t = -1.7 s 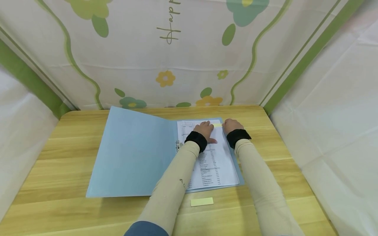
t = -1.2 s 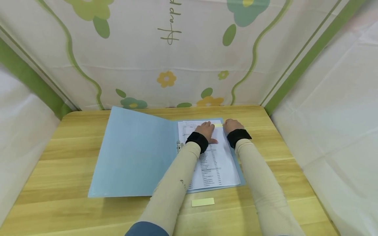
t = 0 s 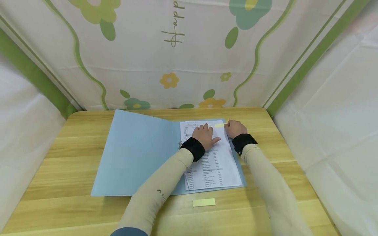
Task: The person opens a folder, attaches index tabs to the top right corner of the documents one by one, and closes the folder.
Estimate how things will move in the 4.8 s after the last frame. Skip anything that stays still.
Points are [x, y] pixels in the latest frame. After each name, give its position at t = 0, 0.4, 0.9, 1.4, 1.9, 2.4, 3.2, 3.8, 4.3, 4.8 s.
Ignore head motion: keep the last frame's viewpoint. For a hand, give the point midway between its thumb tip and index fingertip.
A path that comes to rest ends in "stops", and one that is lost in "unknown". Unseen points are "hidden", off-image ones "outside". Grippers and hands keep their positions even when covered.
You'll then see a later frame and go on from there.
printed paper sheet: [210, 155] [210, 155] [210, 155] [210, 155] [210, 155] [209, 153] [209, 151] [206, 149] [203, 140] [191, 147]
left hand: [216, 135] [214, 140] [220, 165] [220, 171] [218, 171] [216, 169] [223, 174] [217, 160] [208, 155] [185, 160]
right hand: [229, 128] [229, 133] [235, 150] [239, 169] [237, 169] [236, 165] [226, 147] [227, 143] [215, 139] [200, 133]

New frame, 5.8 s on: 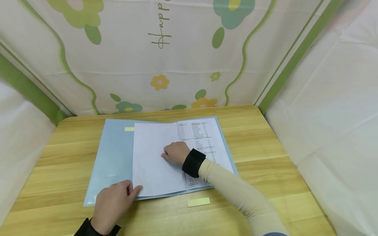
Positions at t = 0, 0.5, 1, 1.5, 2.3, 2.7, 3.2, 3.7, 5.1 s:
yellow index tab pad: [198, 202] [198, 202] [198, 202] [198, 202] [198, 202] [198, 202] [198, 202] [198, 202] [197, 184]
left hand: [132, 196] [131, 202] [132, 199] [148, 184] [185, 181] [185, 187] unknown
right hand: [165, 157] [161, 162] [163, 161] [187, 172] [208, 202] [205, 205] [207, 206] [207, 207] [207, 188]

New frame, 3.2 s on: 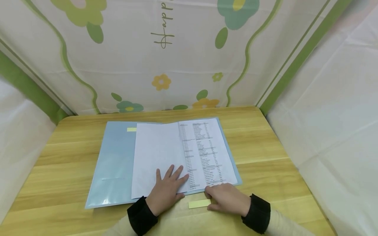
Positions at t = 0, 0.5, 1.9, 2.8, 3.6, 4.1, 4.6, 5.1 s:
yellow index tab pad: [200, 204] [200, 204] [199, 185] [196, 171] [196, 171] [196, 171] [194, 174] [195, 177]
right hand: [208, 208] [209, 208] [209, 189] [203, 175] [202, 174] stops

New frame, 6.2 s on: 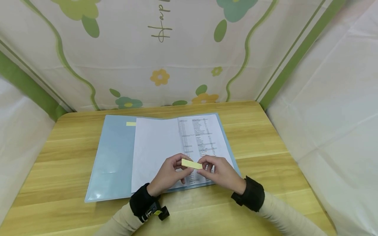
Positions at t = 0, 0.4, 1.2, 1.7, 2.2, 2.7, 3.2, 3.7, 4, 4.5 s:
left hand: [193, 169] [187, 163] [187, 165] [187, 164] [189, 162] [191, 162] [195, 169] [193, 169] stops
right hand: [197, 171] [200, 168] [201, 164] [201, 163] [201, 162] [196, 160] [196, 163] [201, 168] [201, 168] [202, 171]

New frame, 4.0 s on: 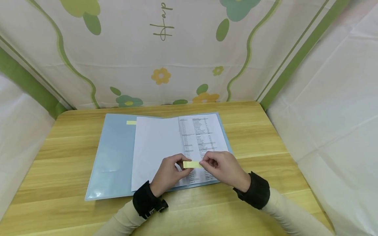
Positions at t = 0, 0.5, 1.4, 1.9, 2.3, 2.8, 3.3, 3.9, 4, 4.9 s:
yellow index tab pad: [191, 165] [192, 165] [187, 165] [194, 178] [202, 193] [202, 196] [203, 198] [199, 199] stops
yellow index tab: [194, 165] [195, 166] [199, 165] [204, 158] [204, 158] [204, 158] [205, 157] [205, 149] [207, 144] [219, 114]
left hand: [192, 168] [191, 168] [190, 169] [198, 181] [206, 197] [200, 201] [201, 204] [202, 201] [201, 192] [199, 116]
right hand: [202, 167] [203, 170] [209, 169] [214, 162] [213, 162] [212, 162] [212, 160] [214, 150] [216, 145] [227, 112]

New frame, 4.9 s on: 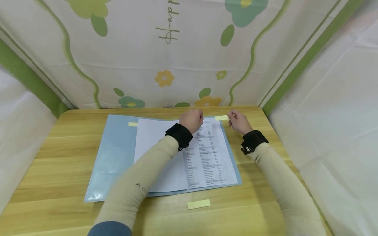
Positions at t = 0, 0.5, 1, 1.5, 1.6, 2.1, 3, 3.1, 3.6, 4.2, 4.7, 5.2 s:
yellow index tab: [221, 118] [218, 120] [217, 123] [218, 122] [218, 122] [218, 122] [217, 123] [216, 123] stops
left hand: [202, 120] [209, 127] [212, 129] [214, 132] stops
right hand: [229, 116] [225, 117] [223, 120] [223, 120] [224, 120] [224, 120] [224, 123] [224, 122] [215, 125] [221, 123] [218, 122] [218, 122]

